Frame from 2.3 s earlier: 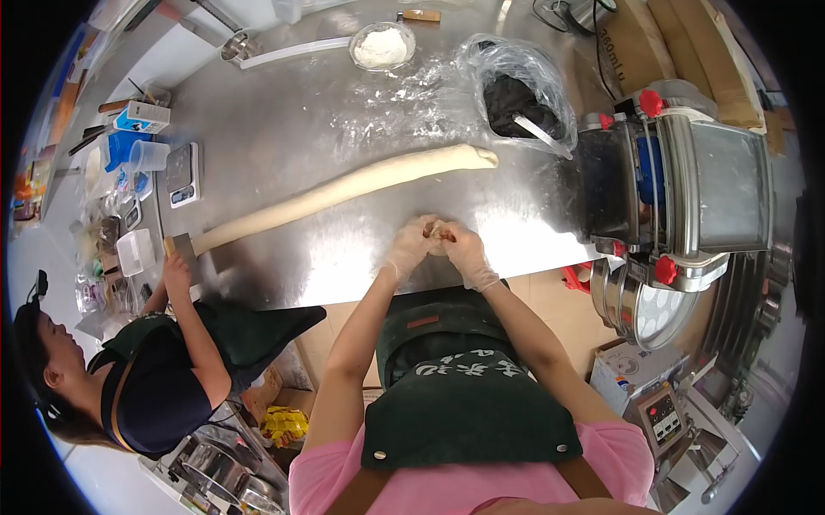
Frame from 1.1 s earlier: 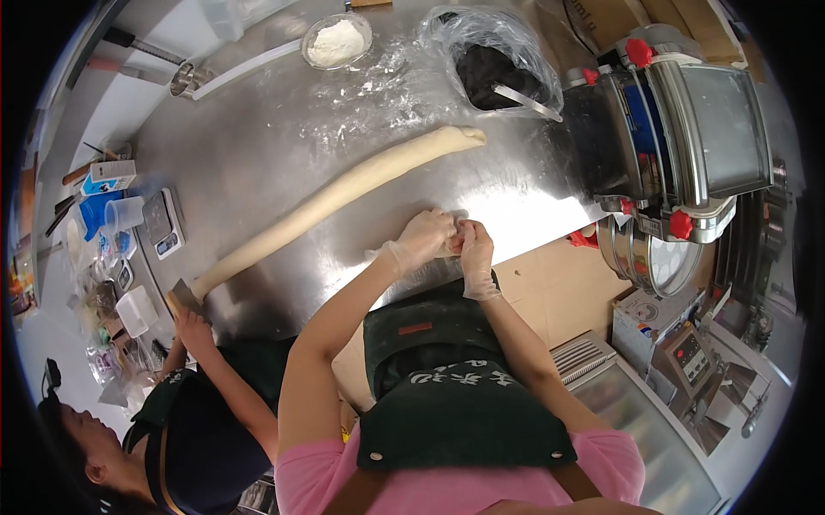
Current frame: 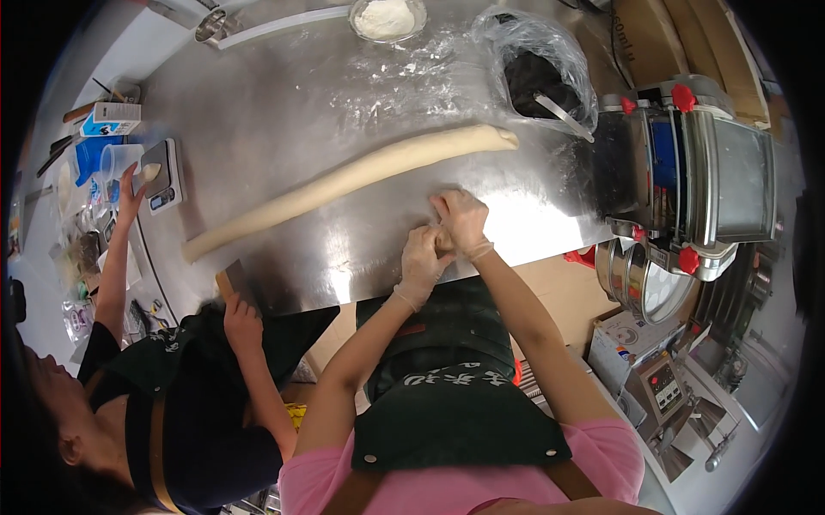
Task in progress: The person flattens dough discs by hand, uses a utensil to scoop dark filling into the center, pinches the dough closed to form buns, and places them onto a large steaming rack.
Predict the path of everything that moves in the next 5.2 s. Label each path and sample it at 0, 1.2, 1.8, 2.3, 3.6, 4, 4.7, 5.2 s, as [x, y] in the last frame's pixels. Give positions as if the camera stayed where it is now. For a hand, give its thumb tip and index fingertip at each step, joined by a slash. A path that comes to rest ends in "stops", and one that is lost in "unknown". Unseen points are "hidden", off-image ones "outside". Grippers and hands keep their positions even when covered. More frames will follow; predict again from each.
small round piece of dough: [443, 238] [462, 225] [473, 231] [465, 234] [453, 227] [470, 216] [488, 228] [508, 249]
left hand: [451, 250]/[443, 231] [461, 237]/[460, 234] [466, 233]/[469, 220] [461, 253]/[467, 238] [466, 233]/[460, 222] [476, 232]/[472, 220] [486, 249]/[488, 229] [504, 263]/[502, 240]
right hand: [436, 201]/[442, 195] [468, 200]/[475, 202] [494, 210]/[494, 204] [472, 219]/[474, 211] [436, 204]/[455, 212] [466, 191]/[473, 199] [494, 204]/[495, 212] [523, 232]/[514, 234]

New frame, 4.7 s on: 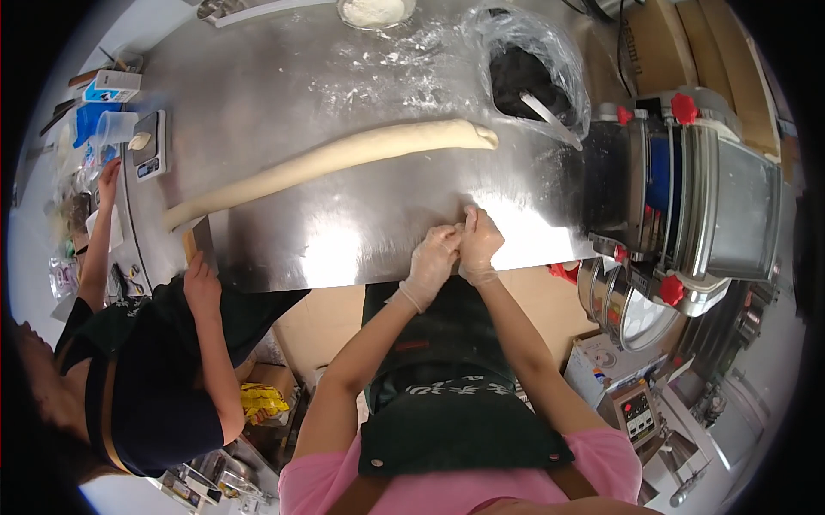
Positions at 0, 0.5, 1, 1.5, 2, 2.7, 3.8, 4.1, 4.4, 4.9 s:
small round piece of dough: [460, 233] [480, 258] [455, 237] [428, 234] [449, 242] [464, 251] hidden hidden hidden [434, 218]
left hand: [456, 255]/[460, 234] [474, 271]/[475, 247] [488, 252]/[463, 195] [468, 239]/[443, 176] [458, 224]/[447, 179] [479, 251]/[470, 191] [374, 241]/[341, 217] [480, 212]/[441, 165] [481, 214]/[467, 168] [373, 244]/[363, 230]
right hand: [470, 208]/[471, 217] [498, 241]/[488, 243] [472, 209]/[424, 202] [472, 199]/[412, 224] [468, 202]/[411, 179] [488, 200]/[418, 194] [415, 221]/[420, 183] [502, 225]/[521, 194] [514, 242]/[528, 216] [436, 213]/[439, 201]

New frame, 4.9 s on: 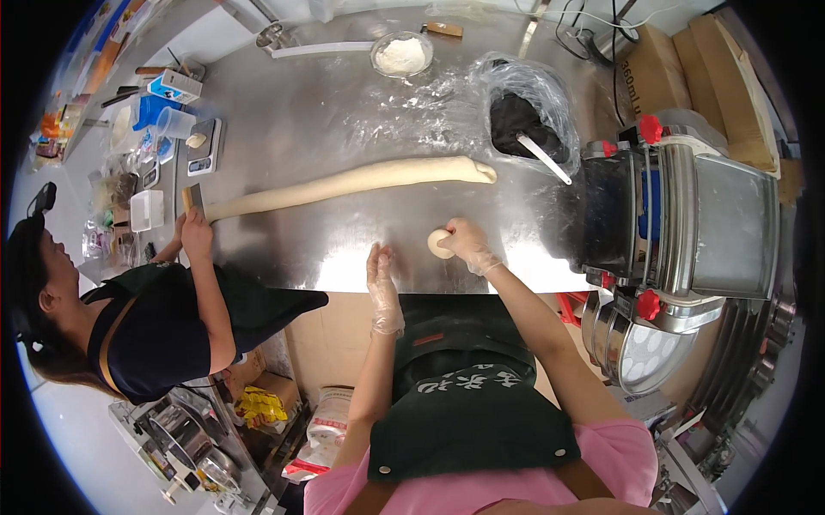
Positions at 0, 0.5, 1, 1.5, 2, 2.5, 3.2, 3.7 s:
small round piece of dough: [441, 243] [438, 238] [438, 238] [428, 250] [455, 214] [394, 137] [378, 138] hidden
left hand: [383, 255]/[377, 245] [428, 273]/[427, 241] [417, 237]/[416, 222] [400, 239]/[400, 230] [457, 213]/[459, 204] [400, 141]/[386, 133] [386, 149]/[376, 130] [381, 121]/[351, 101]
right hand: [443, 239]/[447, 229] [453, 268]/[453, 246] [471, 237]/[477, 227] [426, 252]/[432, 238] [482, 220]/[486, 206] [477, 231]/[477, 220] [483, 236]/[481, 227] [473, 230]/[471, 223]

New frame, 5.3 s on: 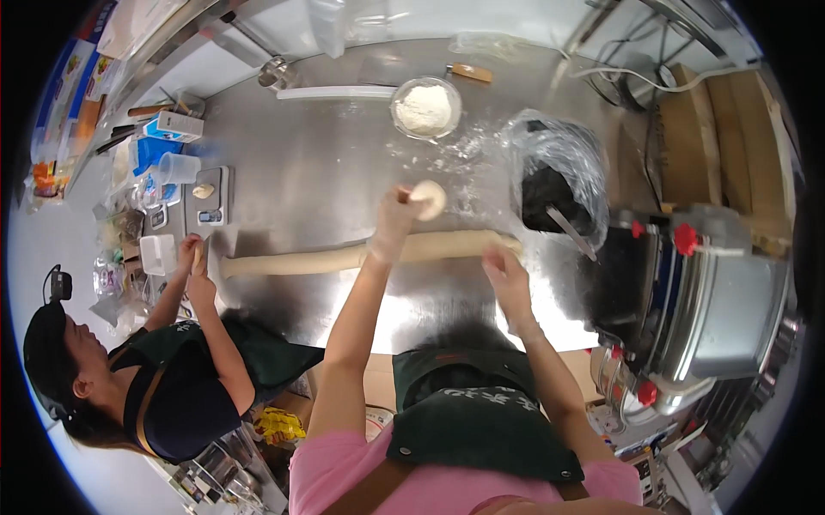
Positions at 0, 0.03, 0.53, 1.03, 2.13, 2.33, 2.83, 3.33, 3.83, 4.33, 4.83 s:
small round piece of dough: [428, 200] [440, 210] [488, 303] [469, 308] [487, 288] [484, 283] [479, 271] [495, 233] [495, 236] [475, 241] [465, 246]
flat metal filling spatula: [571, 232] [571, 232] [571, 232] [571, 232] [563, 212] [561, 212] [535, 217] [538, 228] [520, 262] [535, 237] [529, 223]
left hand: [424, 200]/[413, 193] [437, 211]/[426, 201] [477, 303]/[458, 259] [466, 303]/[472, 287] [491, 295]/[491, 273] [490, 291]/[489, 268] [486, 278]/[483, 255] [486, 226]/[500, 218] [493, 232]/[495, 216] [484, 243]/[477, 225] [466, 248]/[466, 229]
right hand: [487, 268]/[487, 254] [486, 260]/[487, 242] [501, 297]/[483, 280] [504, 326]/[521, 298] [566, 219]/[559, 202] [561, 215]/[554, 206] [543, 226]/[537, 216] [546, 249]/[543, 230] [533, 280]/[525, 265] [547, 264]/[542, 245] [535, 231]/[528, 224]

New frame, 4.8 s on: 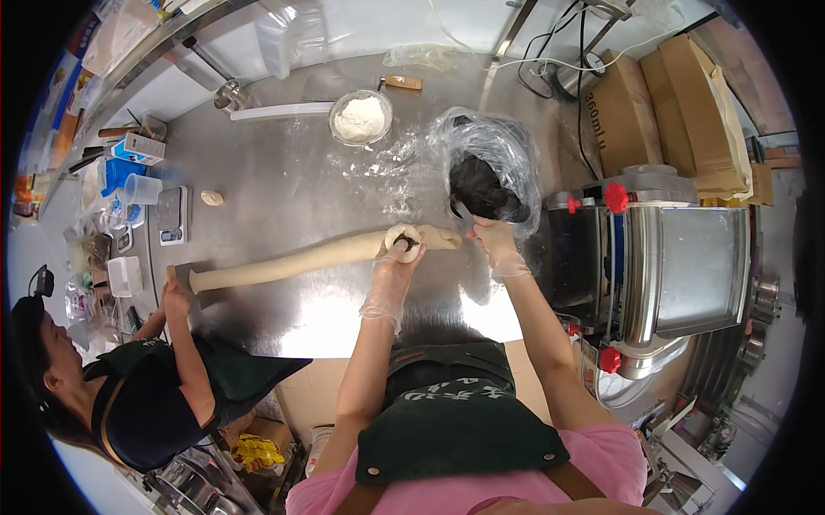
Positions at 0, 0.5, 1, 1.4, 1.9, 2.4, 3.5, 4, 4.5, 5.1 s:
small round piece of dough: [404, 242] [399, 222] [411, 217] [414, 219] [402, 229] [399, 229] [405, 241] [403, 241] [390, 247] [410, 230]
flat metal filling spatula: [467, 216] [447, 213] [436, 234] [438, 233] [473, 195] [461, 204] [438, 266] [444, 239] [478, 212] [429, 233]
left hand: [404, 243]/[404, 227] [393, 216]/[400, 206] [422, 217]/[415, 201] [405, 212]/[412, 202] [393, 221]/[401, 212] [391, 220]/[398, 211] [404, 237]/[411, 220] [409, 247]/[406, 223] [395, 248]/[391, 229] [399, 224]/[409, 210]
right hand: [474, 225]/[468, 220] [464, 230]/[453, 218] [464, 264]/[445, 240] [476, 260]/[461, 237] [480, 204]/[471, 192] [473, 225]/[466, 210] [466, 295]/[456, 273] [470, 269]/[462, 248] [481, 214]/[474, 206] [458, 255]/[448, 239]

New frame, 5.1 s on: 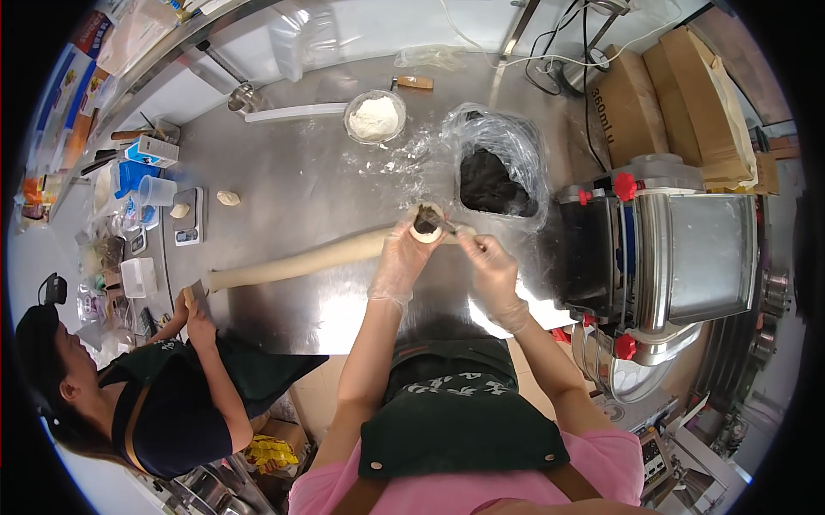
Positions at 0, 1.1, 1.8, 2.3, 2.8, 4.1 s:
small round piece of dough: [427, 224] [430, 240] [441, 260] [446, 264] [447, 272] [446, 279]
flat metal filling spatula: [446, 225] [498, 205] stops
left hand: [416, 218]/[425, 204] [432, 240]/[436, 221] [450, 262]/[447, 237] [452, 271]/[453, 240] [456, 277]/[459, 249] [448, 279]/[447, 249]
right hand: [474, 248]/[464, 232] [456, 266]/[458, 252] [458, 282]/[466, 273] [460, 284]/[468, 265] [466, 288]/[473, 269] [463, 294]/[466, 279]

